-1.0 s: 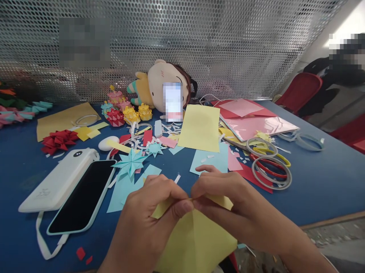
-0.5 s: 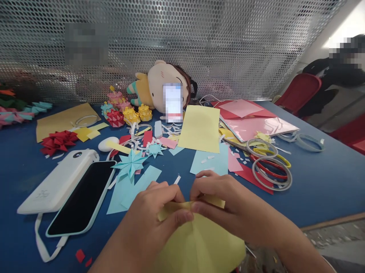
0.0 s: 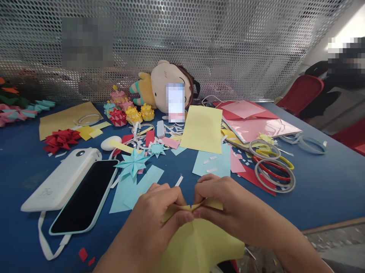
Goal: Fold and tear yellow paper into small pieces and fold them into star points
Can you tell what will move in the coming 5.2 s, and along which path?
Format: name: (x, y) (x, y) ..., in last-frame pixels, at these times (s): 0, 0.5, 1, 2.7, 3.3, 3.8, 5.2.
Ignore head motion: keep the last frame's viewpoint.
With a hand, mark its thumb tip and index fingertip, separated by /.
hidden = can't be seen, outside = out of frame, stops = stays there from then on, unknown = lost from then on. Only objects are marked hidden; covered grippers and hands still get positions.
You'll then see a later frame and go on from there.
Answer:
yellow paper sheet: (197, 243) (195, 245) (191, 246) (184, 217) (187, 224) (191, 221) (206, 206)
left hand: (190, 206)/(178, 221) (186, 215)/(174, 229) (182, 209)/(173, 223) (165, 202)/(169, 184) (160, 192)/(172, 172) (167, 195)/(172, 177) (172, 219)/(188, 201)
right hand: (192, 207)/(205, 217) (191, 214)/(201, 221) (192, 215)/(198, 220) (216, 216)/(208, 225) (194, 189)/(183, 178) (211, 179)/(206, 175) (223, 189)/(213, 187)

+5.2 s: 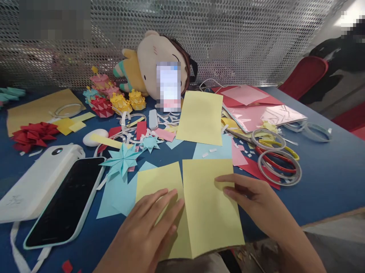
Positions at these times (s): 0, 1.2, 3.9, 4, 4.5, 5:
yellow paper sheet: (205, 206) (213, 200) (251, 219) (251, 217) (253, 218) (262, 216)
yellow paper half sheet: hidden hidden (164, 215) (163, 217) (158, 216) (165, 144)
left hand: (168, 223)/(185, 201) (170, 238)/(189, 221) (169, 190)/(179, 172) (170, 189)/(180, 170) (175, 180)/(185, 164) (138, 139)/(140, 137)
right hand: (224, 187)/(213, 184) (230, 202)/(216, 193) (267, 221)/(260, 218) (268, 222)/(260, 218) (269, 220)/(261, 219) (290, 224)/(288, 227)

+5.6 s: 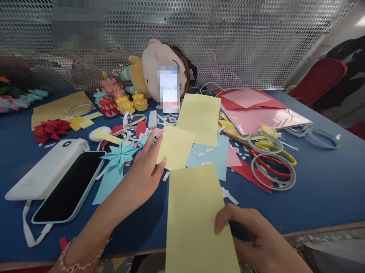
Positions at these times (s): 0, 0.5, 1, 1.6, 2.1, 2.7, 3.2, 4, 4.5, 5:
yellow paper sheet: (198, 221) (179, 221) (166, 206) (169, 202) (170, 202) (169, 201) (171, 203) (169, 200) (170, 198) (168, 203)
left hand: (163, 156)/(163, 133) (142, 234)/(168, 213) (144, 213)/(148, 191) (161, 223)/(175, 208) stops
right hand: (218, 229)/(218, 234) (198, 230)/(200, 228) (190, 208)/(195, 228) (191, 202)/(195, 220) (192, 202)/(196, 219) (192, 200)/(197, 218) (193, 201)/(198, 219) (192, 202)/(190, 211) (178, 210)/(171, 217) (195, 215)/(183, 218)

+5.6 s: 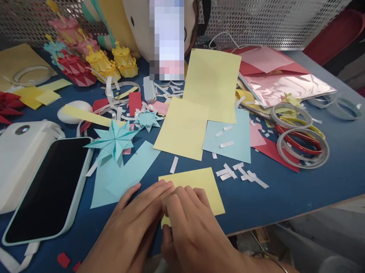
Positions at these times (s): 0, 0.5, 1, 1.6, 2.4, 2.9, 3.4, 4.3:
yellow paper sheet: (193, 193) (187, 197) (191, 196) (193, 196) (191, 202) (201, 256) outside (214, 255)
left hand: (152, 218)/(176, 186) (162, 211)/(178, 188) (173, 206)/(175, 189) (173, 205)/(174, 183) (180, 210)/(183, 182) (175, 213)/(161, 176) (209, 232)/(207, 243) (205, 206)/(199, 228)
right hand: (175, 217)/(163, 219) (206, 211)/(195, 215) (236, 213)/(217, 205) (234, 216)/(224, 202) (218, 205)/(211, 202) (226, 269)/outside (212, 245)/(247, 268) (209, 205)/(236, 231)

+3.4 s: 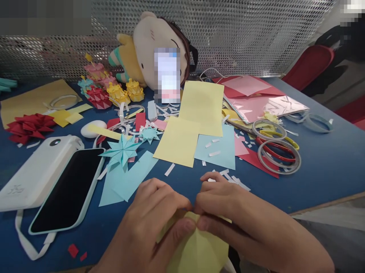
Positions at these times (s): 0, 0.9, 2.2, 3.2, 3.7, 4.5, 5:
yellow paper sheet: (197, 243) (194, 235) (193, 232) (210, 204) (213, 202) (224, 208) (235, 201)
left hand: (189, 212)/(187, 220) (190, 198)/(186, 217) (184, 193)/(169, 215) (182, 202)/(182, 197) (184, 206)/(183, 197) (186, 213)/(183, 197) (191, 228)/(204, 211)
right hand: (189, 218)/(213, 235) (193, 198)/(212, 216) (200, 201)/(208, 208) (219, 180)/(217, 176) (224, 188)/(216, 180) (233, 204)/(226, 203) (240, 200)/(236, 199)

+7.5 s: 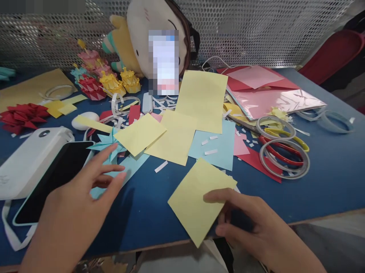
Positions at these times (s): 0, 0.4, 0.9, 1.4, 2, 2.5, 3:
yellow paper sheet: (201, 199) (182, 202) (180, 194) (175, 187) (176, 186) stops
left hand: (116, 171)/(117, 146) (153, 214)/(172, 212) (159, 209)/(163, 210) (162, 231)/(182, 207) (168, 230)/(178, 203) (176, 233)/(182, 205) (176, 234)/(179, 206)
right hand: (215, 220)/(200, 203) (195, 217)/(180, 204) (190, 206)/(187, 216) (186, 190)/(188, 207) (186, 187)/(188, 201) stops

